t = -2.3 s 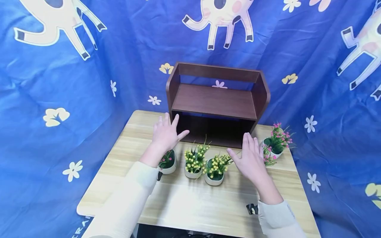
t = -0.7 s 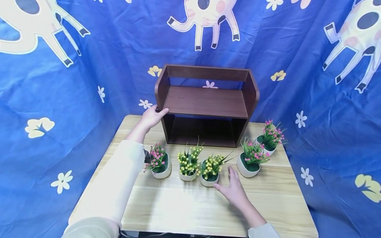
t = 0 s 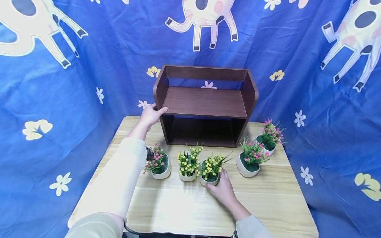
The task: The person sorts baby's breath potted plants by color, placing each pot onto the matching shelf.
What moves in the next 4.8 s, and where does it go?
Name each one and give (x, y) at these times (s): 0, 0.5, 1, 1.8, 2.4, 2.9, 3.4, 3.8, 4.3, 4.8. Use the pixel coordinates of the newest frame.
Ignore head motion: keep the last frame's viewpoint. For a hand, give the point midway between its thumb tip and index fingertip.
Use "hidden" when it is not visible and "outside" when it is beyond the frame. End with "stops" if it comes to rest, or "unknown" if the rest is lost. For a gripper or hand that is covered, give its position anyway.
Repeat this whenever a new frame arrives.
yellow flower plant in white pot: (210, 173) (210, 172) (210, 171) (214, 165) (217, 158) (222, 149) (225, 139) (228, 132) (231, 120) (233, 113)
right hand: (203, 176) (201, 176) (201, 175) (205, 170) (207, 165) (211, 155) (214, 147) (217, 139) (221, 123) (222, 117)

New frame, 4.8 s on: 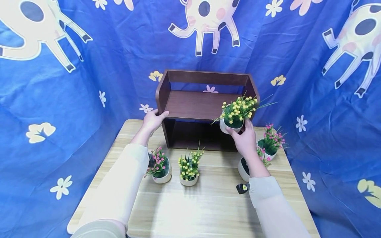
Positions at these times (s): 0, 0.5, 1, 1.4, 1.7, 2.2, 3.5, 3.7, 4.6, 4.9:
yellow flower plant in white pot: (235, 117) (235, 111) (234, 107) (234, 104) (233, 102) (233, 99) stops
right hand: (224, 121) (228, 113) (226, 109) (226, 107) (226, 106) (225, 103) (229, 102) (229, 103) (229, 110) (229, 112)

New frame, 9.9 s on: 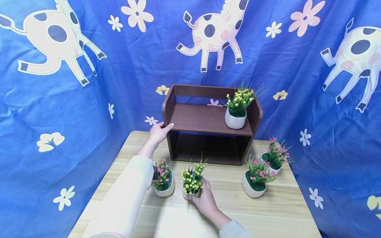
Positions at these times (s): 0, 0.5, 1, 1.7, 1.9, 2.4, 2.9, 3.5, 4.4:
yellow flower plant in white pot: (192, 182) (192, 181) (194, 180) (196, 178) (196, 177) (197, 174) (198, 169) (198, 164) (198, 155)

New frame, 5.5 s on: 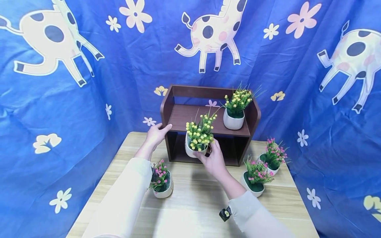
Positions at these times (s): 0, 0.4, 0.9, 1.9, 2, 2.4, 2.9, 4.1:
yellow flower plant in white pot: (198, 138) (200, 131) (201, 125) (200, 116) (200, 115) (199, 114) (198, 112) (196, 109)
right hand: (188, 144) (189, 138) (191, 131) (192, 120) (192, 119) (191, 118) (190, 118) (189, 115)

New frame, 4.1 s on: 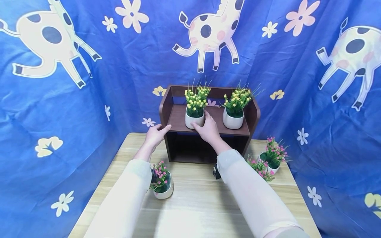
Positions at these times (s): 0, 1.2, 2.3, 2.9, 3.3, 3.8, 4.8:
right hand: (188, 115) (190, 118) (193, 148) (205, 172) (214, 182) (225, 188) (247, 192)

